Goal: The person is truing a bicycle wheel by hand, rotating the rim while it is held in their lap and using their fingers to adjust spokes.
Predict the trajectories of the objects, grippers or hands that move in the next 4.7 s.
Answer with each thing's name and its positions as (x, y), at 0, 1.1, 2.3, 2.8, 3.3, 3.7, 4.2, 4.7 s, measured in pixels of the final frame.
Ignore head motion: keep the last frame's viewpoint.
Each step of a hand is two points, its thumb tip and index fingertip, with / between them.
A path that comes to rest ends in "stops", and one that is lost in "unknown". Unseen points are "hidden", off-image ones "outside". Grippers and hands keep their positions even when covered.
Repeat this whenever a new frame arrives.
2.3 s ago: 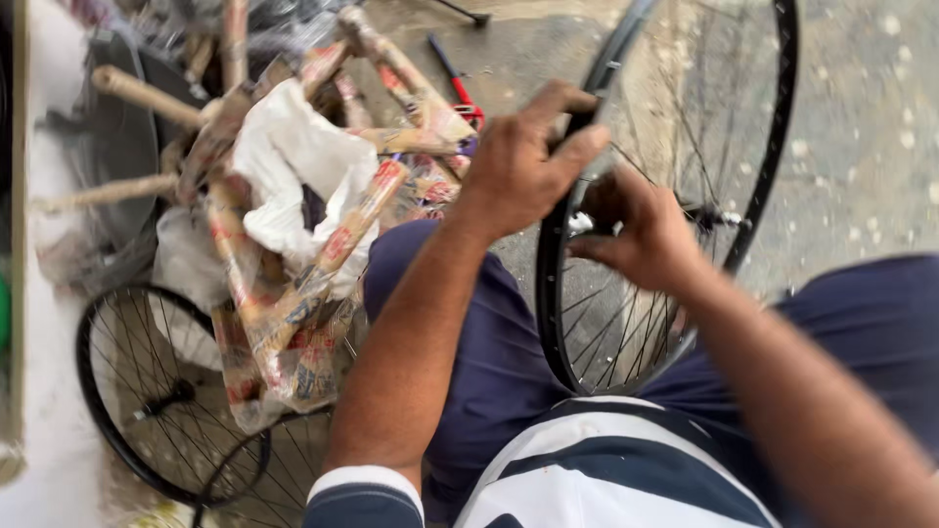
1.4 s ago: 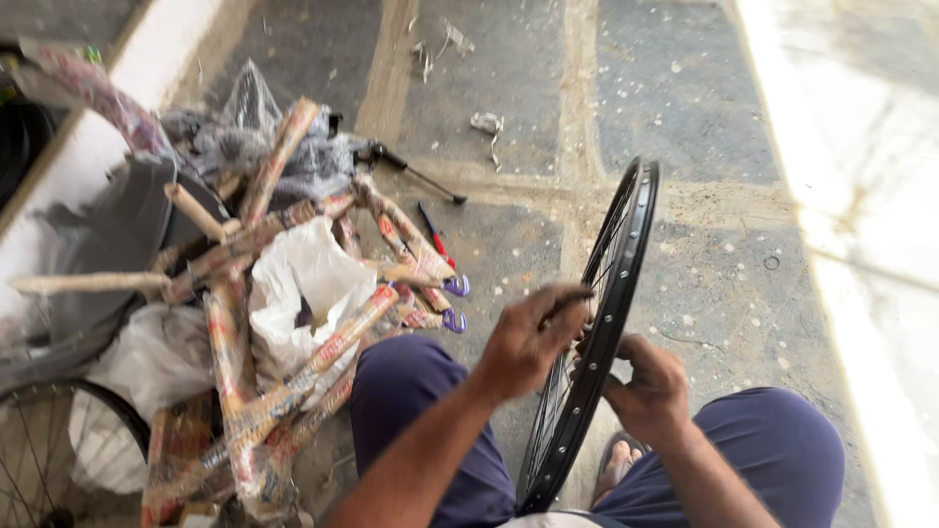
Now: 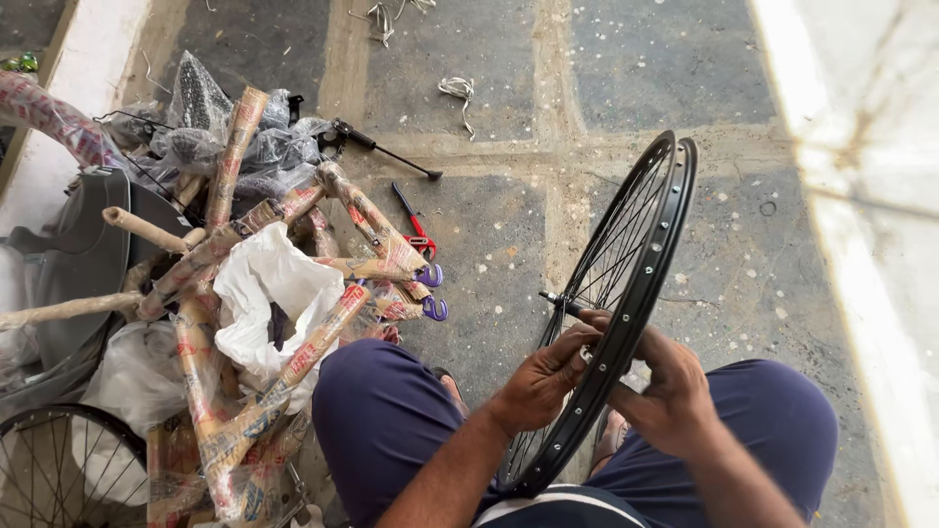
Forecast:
black spoked bicycle wheel: (602, 311) (579, 305) (597, 313) (607, 307) (585, 307) (579, 295) (581, 296) (593, 299)
small silver spoke wrench: (588, 352) hidden hidden (595, 388) (590, 352) (595, 330) (602, 336) (608, 341)
left hand: (582, 358)/(611, 340) (551, 330)/(584, 327) (559, 332)/(547, 286) (586, 409)/(589, 306) (565, 407)/(565, 311) (543, 430)/(539, 336) (547, 432)/(528, 333) (555, 433)/(522, 328)
right hand: (591, 377)/(599, 320) (569, 367)/(577, 336) (575, 368)/(583, 334) (583, 395)/(581, 377) (579, 370)/(596, 354) (580, 334)/(582, 310) (592, 317)/(566, 308) (579, 314)/(590, 300)

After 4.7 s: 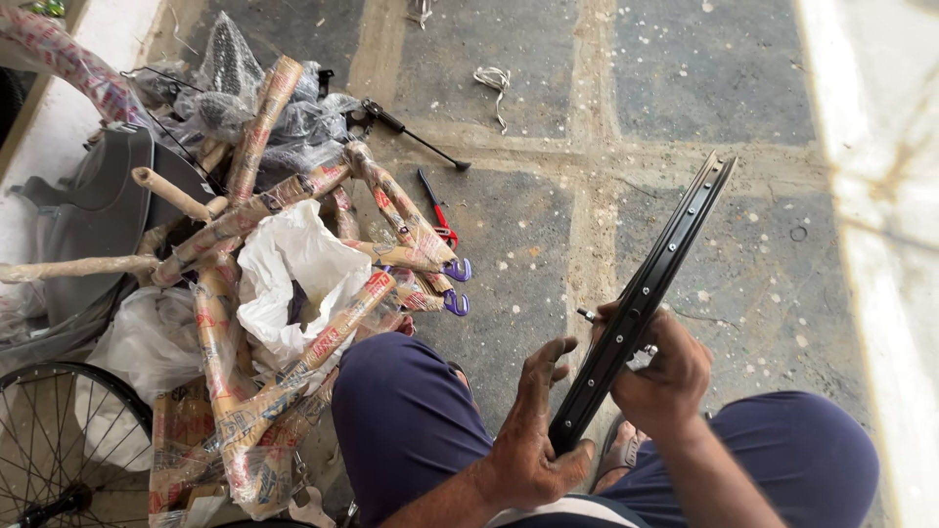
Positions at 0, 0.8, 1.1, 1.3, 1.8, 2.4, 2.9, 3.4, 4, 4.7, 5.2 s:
black spoked bicycle wheel: (632, 314) (638, 319) (642, 321) (641, 321) (649, 322) (662, 328) (650, 323) (655, 325) (668, 328) (660, 323) (669, 327)
small silver spoke wrench: (641, 358) (655, 362) hidden hidden hidden hidden hidden (665, 368) (670, 365) (675, 361) (690, 367)
left hand: (583, 448)/(558, 337) (593, 460)/(559, 345) (595, 460)/(568, 347) (593, 464)/(568, 348) (598, 463)/(571, 351) (601, 460)/(572, 350) (596, 458)/(565, 346) (599, 464)/(571, 350) (605, 464)/(574, 353) (602, 459)/(574, 344) (613, 458)/(589, 352)
right hand: (612, 326)/(626, 314) (607, 354)/(626, 321) (634, 366)/(645, 325) (621, 383)/(605, 348) (661, 380)/(664, 335) (606, 381)/(600, 353) (647, 370)/(630, 350) (668, 374)/(664, 347) (613, 366)/(608, 347) (624, 337)/(660, 332) (631, 345)/(667, 341)

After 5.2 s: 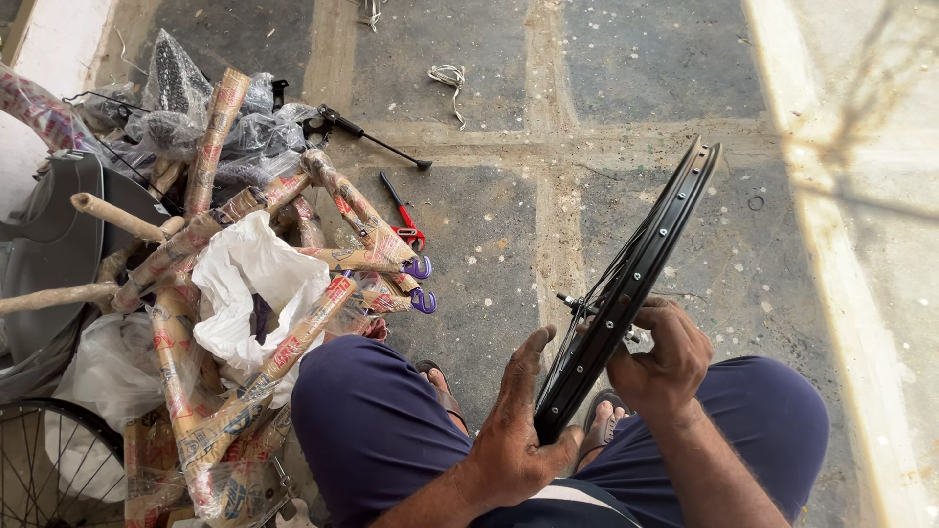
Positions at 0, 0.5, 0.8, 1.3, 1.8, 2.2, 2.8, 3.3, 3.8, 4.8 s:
black spoked bicycle wheel: (615, 302) (613, 304) (602, 303) (610, 293) (590, 298) (581, 299) (579, 299) (572, 298) (572, 295) (582, 303)
small silver spoke wrench: (637, 339) (631, 341) (634, 304) (618, 314) (602, 324) (617, 296) (583, 355) hidden hidden hidden
left hand: (572, 435)/(540, 334) (574, 446)/(554, 350) (556, 427)/(560, 339) (582, 400)/(543, 295) (563, 418)/(535, 316) (563, 379)/(552, 284) (576, 415)/(516, 303) (575, 413)/(508, 304) (575, 409)/(512, 303) (579, 415)/(510, 306)
right hand: (581, 323)/(613, 317) (608, 350)/(612, 328) (626, 332)/(637, 310) (619, 319)/(591, 288) (577, 347)/(581, 316) (629, 323)/(628, 305) (554, 336)/(584, 337) (571, 375)/(536, 338) (582, 369)/(591, 323) (578, 363)/(546, 333)

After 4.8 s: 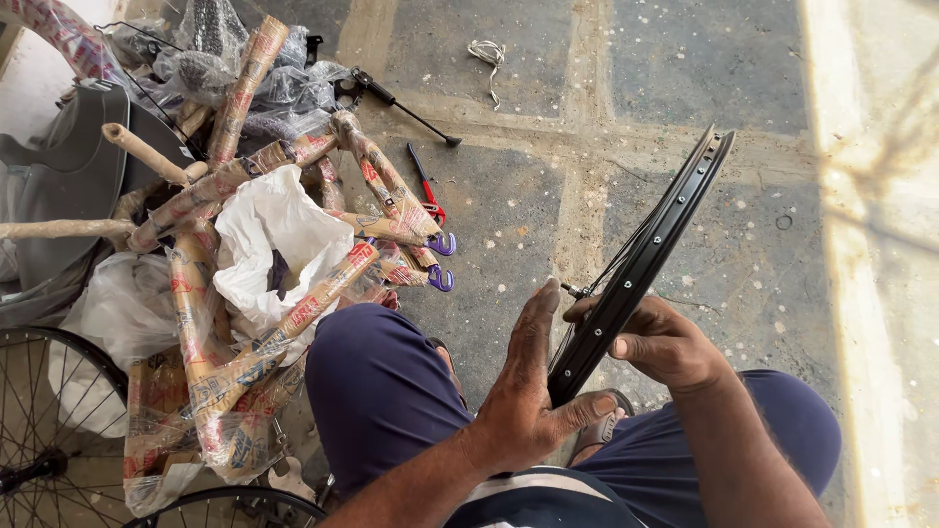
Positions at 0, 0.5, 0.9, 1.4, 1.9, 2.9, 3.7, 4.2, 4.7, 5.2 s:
left hand: (603, 407)/(543, 291) (566, 437)/(564, 342) (607, 375)/(581, 268) (609, 384)/(551, 268) (613, 395)/(552, 278) (624, 403)/(562, 283) (588, 432)/(561, 329) (612, 390)/(594, 282) (607, 405)/(552, 284) (615, 407)/(549, 286)
right hand: (606, 355)/(575, 322) (622, 317)/(608, 298) (601, 334)/(606, 311) (574, 307)/(598, 301) (592, 362)/(570, 314) (575, 342)/(569, 313) (618, 344)/(609, 317) (625, 344)/(620, 315) (581, 350)/(603, 306) (612, 352)/(586, 318)

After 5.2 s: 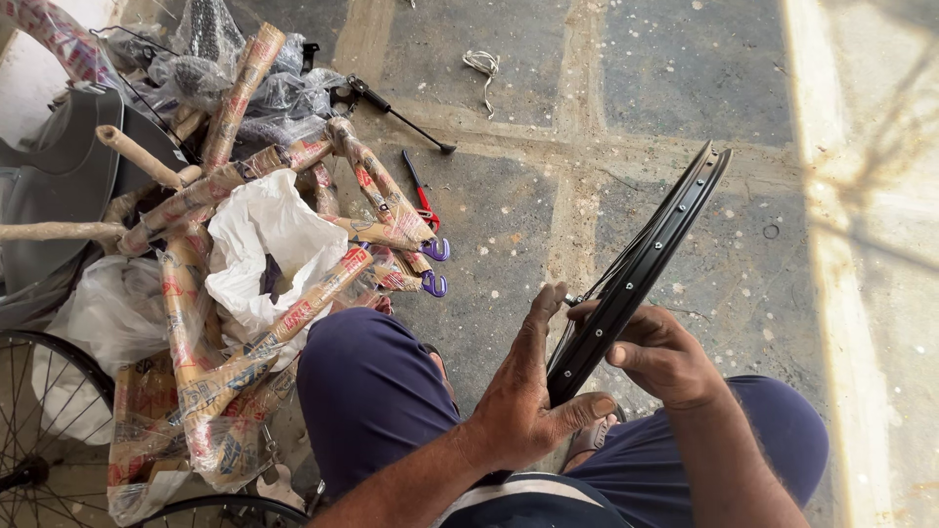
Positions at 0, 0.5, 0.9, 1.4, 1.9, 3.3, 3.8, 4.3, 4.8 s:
small silver spoke wrench: hidden hidden hidden (602, 342) (623, 337) (621, 352) (623, 345) (624, 338) (606, 317)
left hand: (607, 407)/(543, 289) (609, 412)/(549, 290) (603, 409)/(543, 290) (596, 404)/(537, 292) (602, 404)/(543, 291) (604, 414)/(550, 298) (605, 415)/(551, 300) (602, 411)/(549, 302) (578, 378)/(577, 281)
right hand: (604, 354)/(578, 321) (617, 359)/(603, 329) (616, 362)/(581, 337) (618, 361)/(608, 333) (573, 334)/(592, 299) (571, 326)/(603, 331) (620, 358)/(611, 328) (583, 357)/(604, 313) (599, 344)/(614, 312)

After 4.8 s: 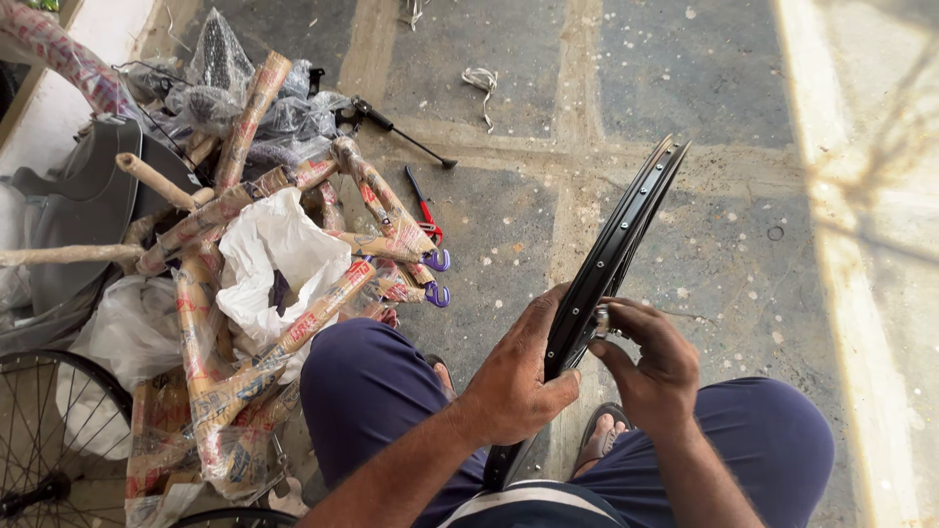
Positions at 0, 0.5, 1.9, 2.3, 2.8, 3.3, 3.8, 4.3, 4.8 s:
black spoked bicycle wheel: (594, 302) (592, 301) (614, 304) (616, 303) (634, 318) (629, 312) (628, 312) (630, 314) (607, 313)
small silver spoke wrench: (600, 321) hidden hidden (628, 341) (667, 339) (656, 340) (646, 341) (649, 342) (694, 286)
left hand: (573, 381)/(569, 286) (590, 377)/(529, 278) (611, 404)/(554, 294) (609, 406)/(557, 295) (581, 449)/(589, 369) (569, 458)/(570, 394) (572, 457)/(571, 388) (570, 458)/(568, 388) (572, 401)/(584, 315)
right hand: (594, 348)/(608, 315) (586, 342)/(570, 297) (632, 349)/(614, 303) (591, 347)/(619, 309) (649, 340)/(664, 317) (649, 329)/(613, 305) (622, 346)/(619, 319) (606, 322)/(634, 306) (699, 312)/(699, 296)

